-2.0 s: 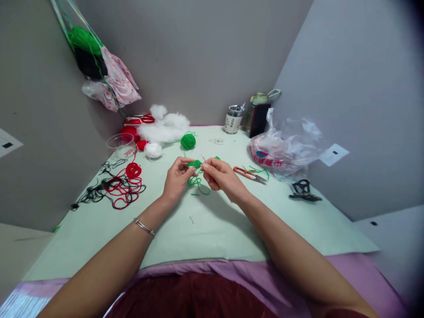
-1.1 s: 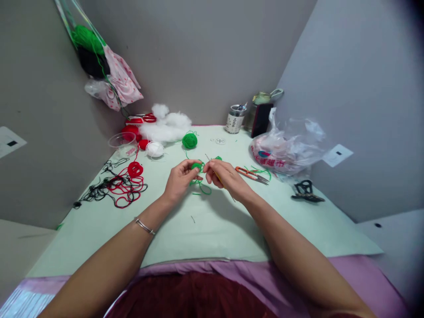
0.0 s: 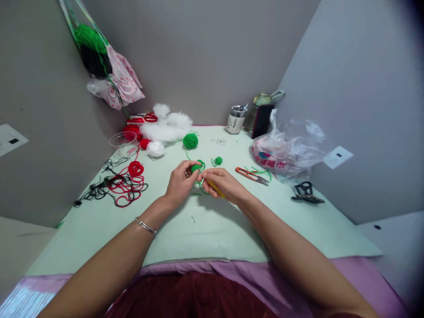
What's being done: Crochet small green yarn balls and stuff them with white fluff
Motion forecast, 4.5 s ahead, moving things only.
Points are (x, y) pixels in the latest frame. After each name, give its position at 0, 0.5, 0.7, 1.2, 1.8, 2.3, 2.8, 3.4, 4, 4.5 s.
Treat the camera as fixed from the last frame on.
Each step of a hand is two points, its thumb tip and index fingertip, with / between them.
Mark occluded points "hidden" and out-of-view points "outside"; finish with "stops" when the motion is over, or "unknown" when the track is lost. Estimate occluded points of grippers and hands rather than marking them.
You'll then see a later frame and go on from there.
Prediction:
yellow-handled crochet hook: (216, 188) (221, 186) (223, 186) hidden hidden hidden hidden (237, 182) stops
left hand: (199, 171)/(201, 166) (201, 172)/(204, 167) (203, 172)/(205, 167) (202, 172)/(205, 170) (196, 162)/(190, 159) (202, 166)/(201, 163) (204, 169)/(202, 165) (203, 172)/(197, 169) (206, 170)/(200, 169) (202, 172)/(195, 167)
right hand: (201, 176)/(199, 182) (204, 173)/(204, 181) (205, 173)/(207, 180) (199, 178)/(202, 183) (220, 170)/(217, 173) (209, 163)/(212, 171) (201, 170)/(204, 180) (202, 177)/(201, 183) (205, 170)/(208, 175) (198, 179)/(201, 181)

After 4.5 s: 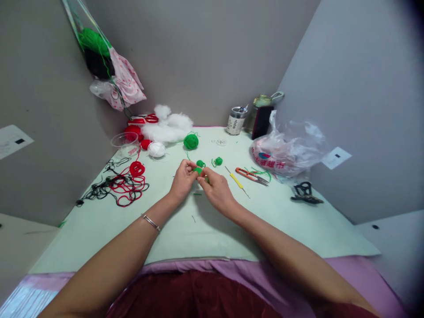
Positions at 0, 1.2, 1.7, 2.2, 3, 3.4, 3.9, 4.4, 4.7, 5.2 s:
green crocheted ball in progress: (198, 170) (195, 167) (195, 167) (195, 167) (195, 166) (196, 165) (193, 164) stops
left hand: (202, 172)/(195, 167) (201, 167)/(193, 167) (201, 168)/(194, 167) (201, 168)/(194, 167) (202, 169)/(196, 165) (201, 168)/(197, 163) (195, 163)/(192, 161) (198, 168)/(194, 161) (193, 161)/(191, 157) (195, 162)/(194, 156)
right hand: (198, 178)/(201, 181) (204, 168)/(206, 174) (205, 169)/(207, 175) (204, 169)/(206, 174) (204, 169)/(203, 175) (203, 169)/(202, 175) (204, 169)/(203, 175) (203, 169)/(205, 175) (204, 170)/(208, 176) (203, 173)/(205, 176)

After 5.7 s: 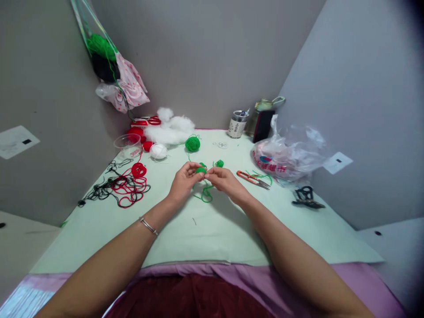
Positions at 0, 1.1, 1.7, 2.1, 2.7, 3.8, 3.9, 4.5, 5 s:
yellow-handled crochet hook: hidden (237, 184) (233, 178) (228, 183) (222, 188) (220, 191) (225, 190) (221, 200) (227, 202)
right hand: (203, 176)/(205, 179) (200, 180)/(199, 187) (236, 179)/(230, 178) (217, 167)/(215, 177) (206, 175)/(201, 179) (202, 177)/(198, 181) (204, 177)/(199, 183) (202, 190)/(196, 197) (204, 176)/(207, 179)

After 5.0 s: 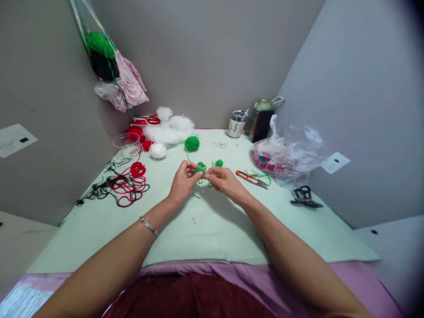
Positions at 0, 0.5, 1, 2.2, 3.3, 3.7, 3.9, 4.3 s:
green crocheted ball in progress: (198, 170) (186, 164) (162, 171) (164, 207) (203, 217) (203, 218) (203, 218) (206, 217)
yellow-handled crochet hook: (227, 201) (233, 202) (238, 204) (238, 204) (240, 198) (248, 197) (245, 200) (244, 208)
left hand: (204, 173)/(197, 169) (189, 162)/(186, 160) (165, 165)/(167, 163) (170, 202)/(169, 200) (210, 214)/(210, 214) (210, 215)/(209, 215) (211, 215)/(210, 215) (213, 214)/(213, 212)
right hand: (203, 175)/(207, 179) (205, 180)/(214, 192) (228, 190)/(222, 183) (244, 184)/(241, 176) (240, 194)/(234, 198) (246, 193)/(241, 196) (245, 195)/(238, 199) (232, 208)/(236, 208)

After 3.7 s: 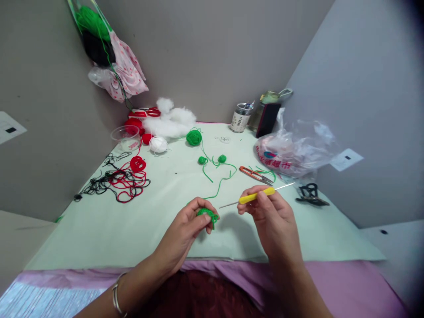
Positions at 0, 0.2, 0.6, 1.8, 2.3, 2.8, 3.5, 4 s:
green crocheted ball in progress: (207, 216) (208, 217) (211, 216) (239, 211) (236, 210) (242, 205) (235, 206) (238, 215)
yellow-handled crochet hook: (256, 195) (253, 198) (252, 207) (261, 224) (257, 217) (265, 216) (263, 218) (272, 221)
left hand: (215, 213)/(214, 213) (216, 214)/(215, 213) (219, 212)/(219, 210) (240, 216)/(245, 231) (192, 173)/(185, 210) unknown
right hand: (256, 191)/(249, 194) (254, 193)/(246, 197) (239, 207)/(244, 207) (237, 215)/(232, 203) (236, 211)/(236, 203) (246, 204)/(246, 196) (248, 203)/(245, 195) (252, 212)/(251, 206)

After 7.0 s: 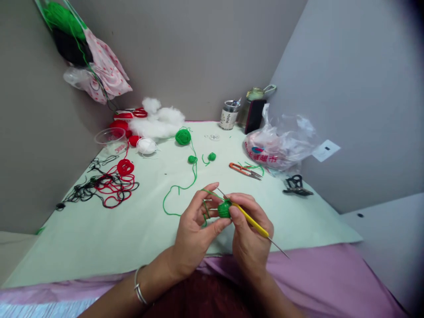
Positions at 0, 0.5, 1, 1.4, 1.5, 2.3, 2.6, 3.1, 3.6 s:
green crocheted ball in progress: (225, 209) (225, 216) (223, 217) (221, 214) (221, 213) (219, 218) stops
yellow-handled crochet hook: (250, 220) (263, 213) (264, 214) (264, 232) (264, 230) (274, 210) (274, 220) (267, 253) (279, 225)
left hand: (230, 218)/(217, 186) (233, 226)/(219, 182) (230, 227)/(218, 182) (229, 221)/(215, 183) (229, 222)/(216, 184) (224, 226)/(226, 196) (223, 227)/(228, 198) (226, 220)/(220, 194) (224, 220)/(222, 191)
right hand: (229, 205)/(230, 201) (241, 208)/(236, 204) (238, 209)/(236, 207) (235, 213)/(231, 208) (237, 213)/(233, 209) (248, 211)/(238, 214) (243, 219)/(233, 221) (232, 227)/(224, 219) (250, 216)/(243, 214)

